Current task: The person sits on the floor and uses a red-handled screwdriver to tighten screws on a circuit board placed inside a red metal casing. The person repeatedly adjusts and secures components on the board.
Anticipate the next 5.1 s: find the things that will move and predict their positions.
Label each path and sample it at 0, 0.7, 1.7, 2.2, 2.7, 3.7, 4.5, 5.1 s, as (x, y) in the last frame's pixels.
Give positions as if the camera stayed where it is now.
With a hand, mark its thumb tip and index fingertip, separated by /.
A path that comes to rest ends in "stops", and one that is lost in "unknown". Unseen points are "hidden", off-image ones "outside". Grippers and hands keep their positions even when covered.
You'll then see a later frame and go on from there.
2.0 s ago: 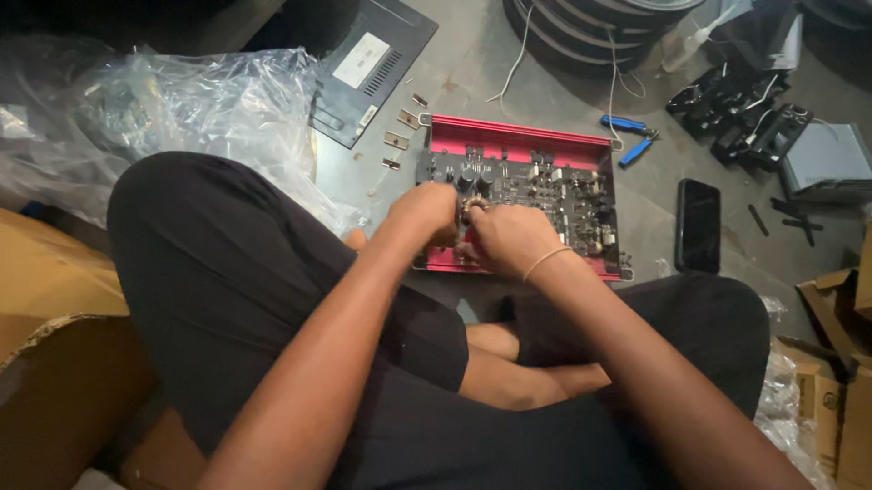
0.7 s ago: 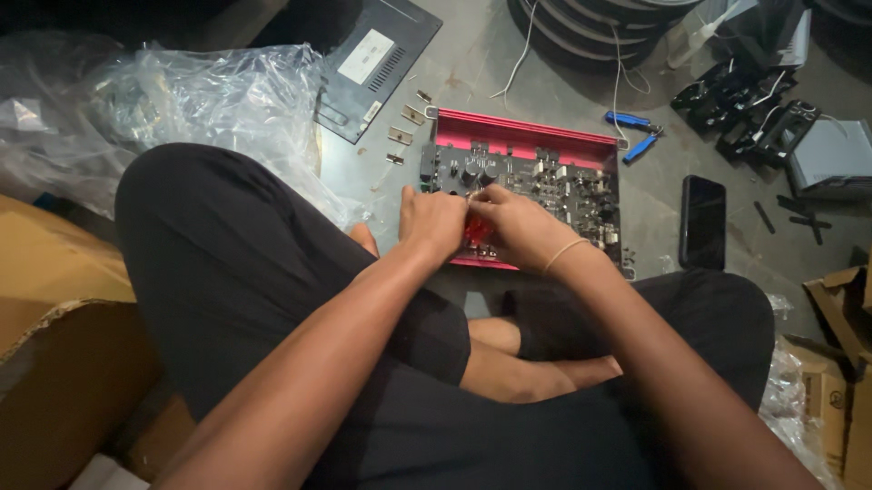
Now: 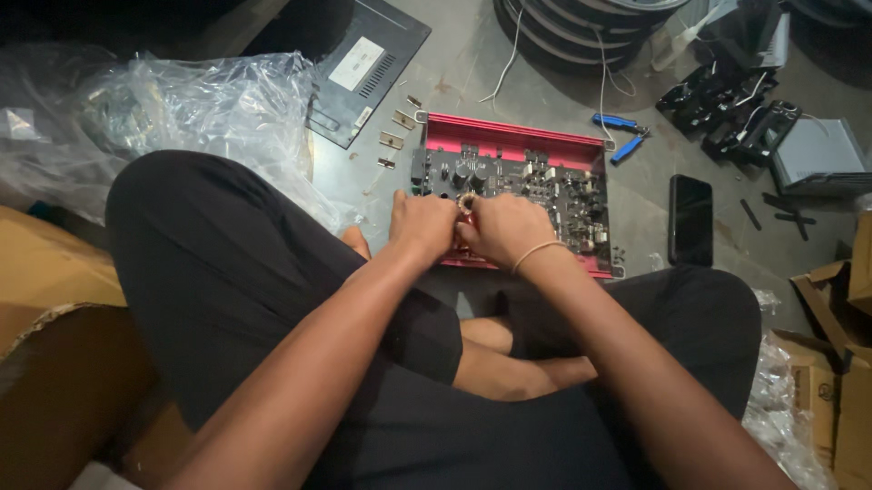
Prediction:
right hand: (463, 231)/(482, 222) (466, 234)/(482, 225) (476, 242)/(456, 228) (490, 232)/(467, 221) (488, 236)/(460, 223) (484, 233)/(453, 219) (474, 236)/(456, 231) (461, 239)/(466, 228)

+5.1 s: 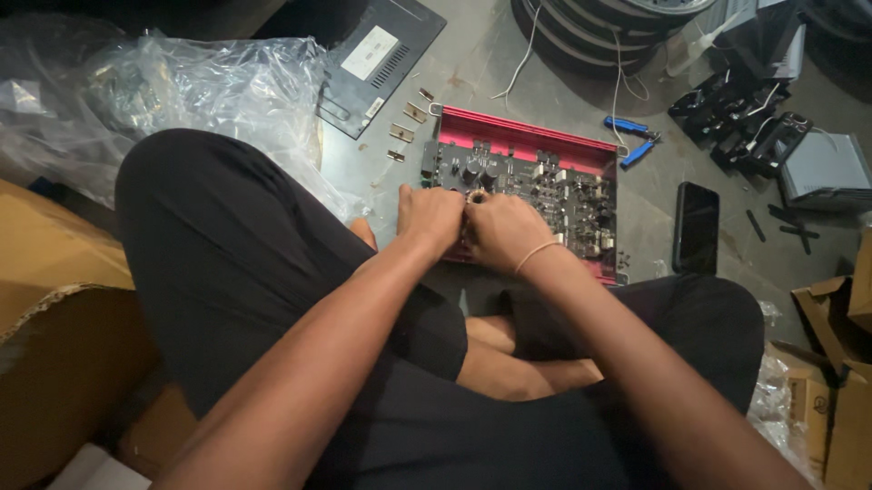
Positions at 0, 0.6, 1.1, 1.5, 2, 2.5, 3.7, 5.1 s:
red-handled screwdriver: (466, 231) (476, 227) (476, 223) hidden hidden hidden (491, 239) (511, 230)
left hand: (449, 216)/(450, 218) (454, 221)/(456, 222) (455, 217)/(456, 222) (447, 218)/(451, 221) (442, 219)/(446, 224) (461, 209)/(455, 202) (425, 221)/(420, 212) (428, 223)/(427, 215)
right hand: (472, 235)/(477, 225) (485, 233)/(477, 215) (487, 233)/(478, 214) (465, 234)/(483, 229) (463, 233)/(479, 223) (475, 226)/(483, 212) (482, 245)/(505, 237) (505, 242)/(507, 219)

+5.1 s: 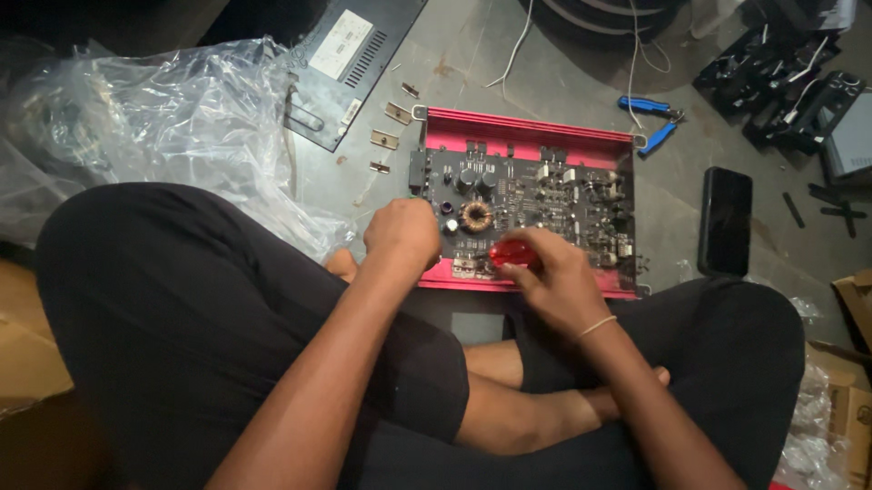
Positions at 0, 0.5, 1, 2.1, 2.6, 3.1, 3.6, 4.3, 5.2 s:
red-handled screwdriver: (511, 253) (501, 258) (486, 257) hidden hidden hidden hidden hidden (473, 272)
left hand: (418, 242)/(417, 230) (419, 241)/(418, 228) (418, 241)/(419, 229) (413, 255)/(410, 257) (457, 296)/(454, 266) (453, 295)/(452, 269) (475, 282)/(466, 258) (473, 280)/(464, 247) (466, 260)/(449, 253)
right hand: (505, 268)/(506, 240) (496, 270)/(501, 245) (488, 271)/(486, 246) (467, 304)/(464, 279) (458, 294)/(461, 270) (458, 300)/(459, 267) (473, 296)/(459, 257) (480, 298)/(460, 255) (469, 286)/(466, 246)

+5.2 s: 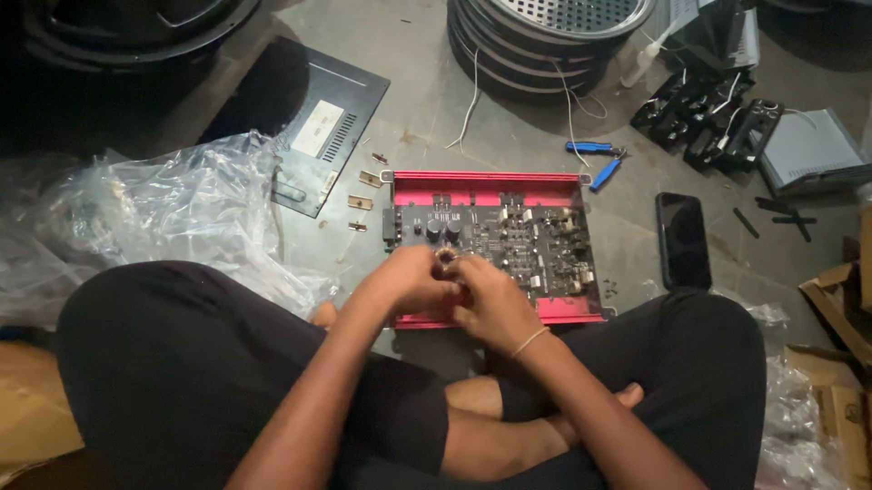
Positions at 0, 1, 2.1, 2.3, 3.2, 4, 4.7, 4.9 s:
left hand: (455, 288)/(440, 284) (449, 291)/(435, 281) (451, 294)/(423, 282) stops
right hand: (458, 308)/(449, 273) (446, 319)/(447, 280) (449, 313)/(450, 284) (446, 321)/(436, 277) (446, 319)/(445, 278) (443, 312)/(455, 285) (448, 325)/(451, 281) (443, 316)/(455, 282)

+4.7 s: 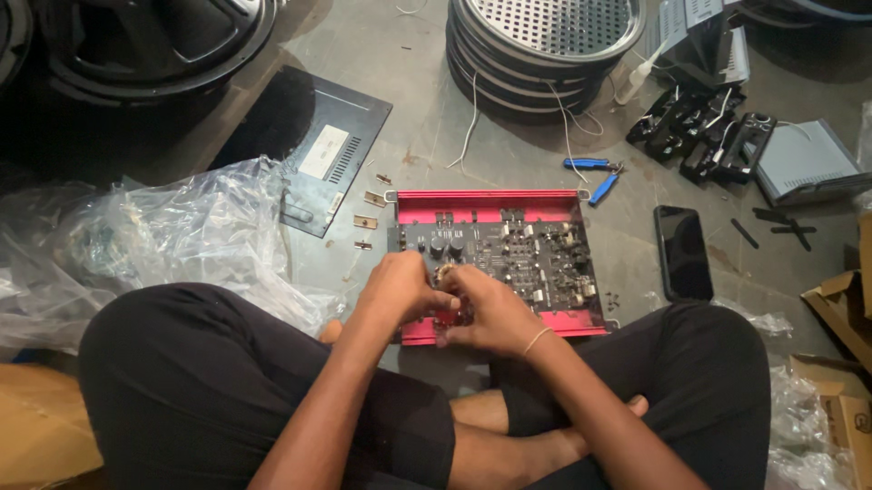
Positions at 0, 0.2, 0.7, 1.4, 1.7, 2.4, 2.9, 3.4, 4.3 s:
red-handled screwdriver: (448, 313) (449, 311) (514, 252) (586, 239) (612, 275) (615, 272) (617, 271) (615, 271) (567, 301)
small metal clamp plate: (362, 245) (362, 245) (362, 245) (378, 208) (516, 295) (540, 326) stops
left hand: (453, 307)/(424, 298) (454, 305)/(423, 298) (356, 194)/(354, 194) (377, 214)/(375, 208) (519, 300)/(521, 296) (526, 320)/(522, 319) (525, 319)/(526, 314) stops
right hand: (448, 336)/(450, 292) (443, 327)/(454, 294) (490, 262)/(516, 247) (565, 238)/(576, 232) (597, 274)/(604, 267) (592, 272)/(608, 266) (597, 271)/(610, 265) (596, 272)/(609, 265) (553, 314)/(561, 292)

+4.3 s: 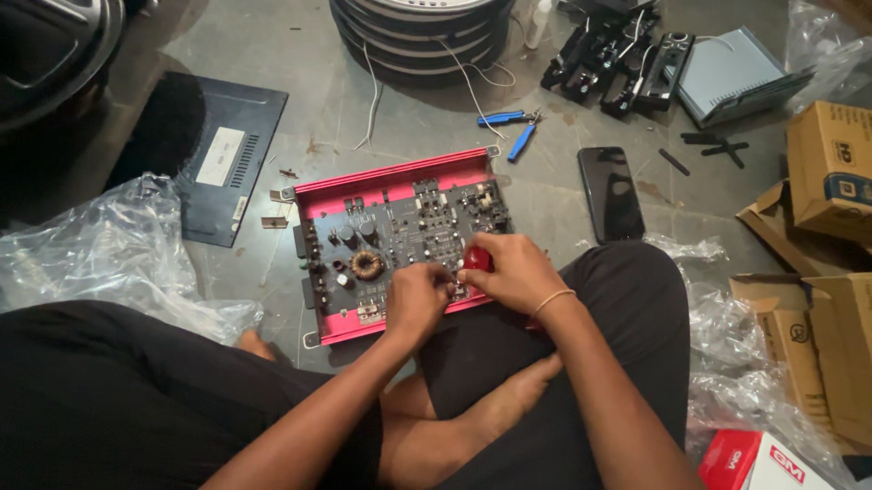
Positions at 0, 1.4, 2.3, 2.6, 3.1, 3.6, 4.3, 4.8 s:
red-handled screwdriver: (477, 261) (460, 275) (455, 282) (457, 276) (461, 268) (451, 267) stops
left hand: (451, 284)/(450, 279) (451, 285)/(451, 278) (451, 286)/(443, 273) (463, 290)/(454, 262) (450, 284)/(466, 259) (458, 283)/(464, 265) (461, 297)/(468, 268) (458, 290)/(459, 253)
right hand: (463, 276)/(473, 252) (470, 284)/(440, 260) (432, 271)/(478, 277) (432, 260)/(483, 271) (467, 282)/(465, 262) (448, 282)/(461, 261) (443, 275)/(468, 279) (457, 284)/(445, 264)

